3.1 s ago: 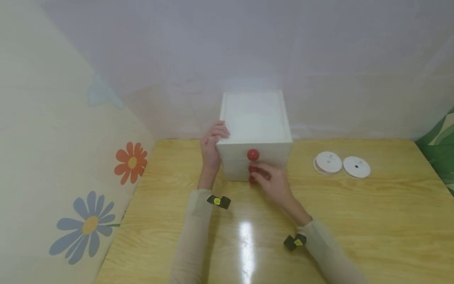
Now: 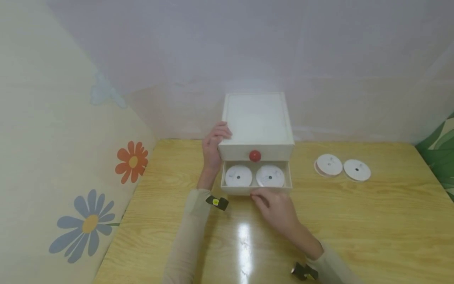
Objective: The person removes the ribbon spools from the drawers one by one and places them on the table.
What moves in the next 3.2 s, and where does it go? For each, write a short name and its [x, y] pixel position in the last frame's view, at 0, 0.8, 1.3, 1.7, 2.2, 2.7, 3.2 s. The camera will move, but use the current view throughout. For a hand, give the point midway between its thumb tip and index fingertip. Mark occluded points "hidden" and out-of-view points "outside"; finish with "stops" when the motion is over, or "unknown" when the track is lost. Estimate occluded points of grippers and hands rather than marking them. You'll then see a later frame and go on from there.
right hand: [244, 197] [246, 203] [245, 206] [245, 210] [243, 222] [245, 184] [240, 189]

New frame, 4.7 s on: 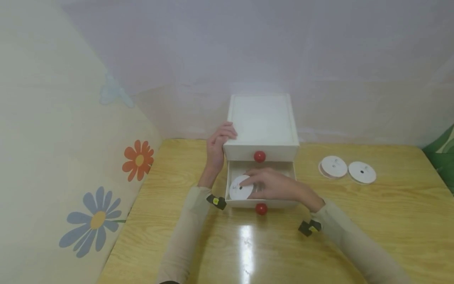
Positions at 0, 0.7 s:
white ribbon spool: [241, 188] [257, 177]
right hand: [237, 192] [253, 183]

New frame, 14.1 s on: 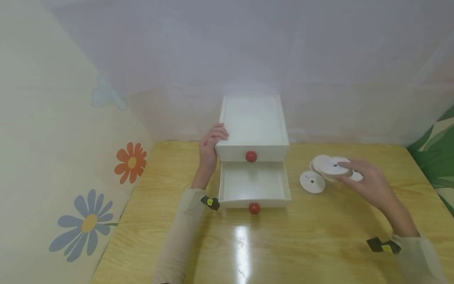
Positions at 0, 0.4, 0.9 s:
white ribbon spool: [336, 166] [340, 174] [337, 179]
right hand: [330, 171] [335, 177] [333, 182]

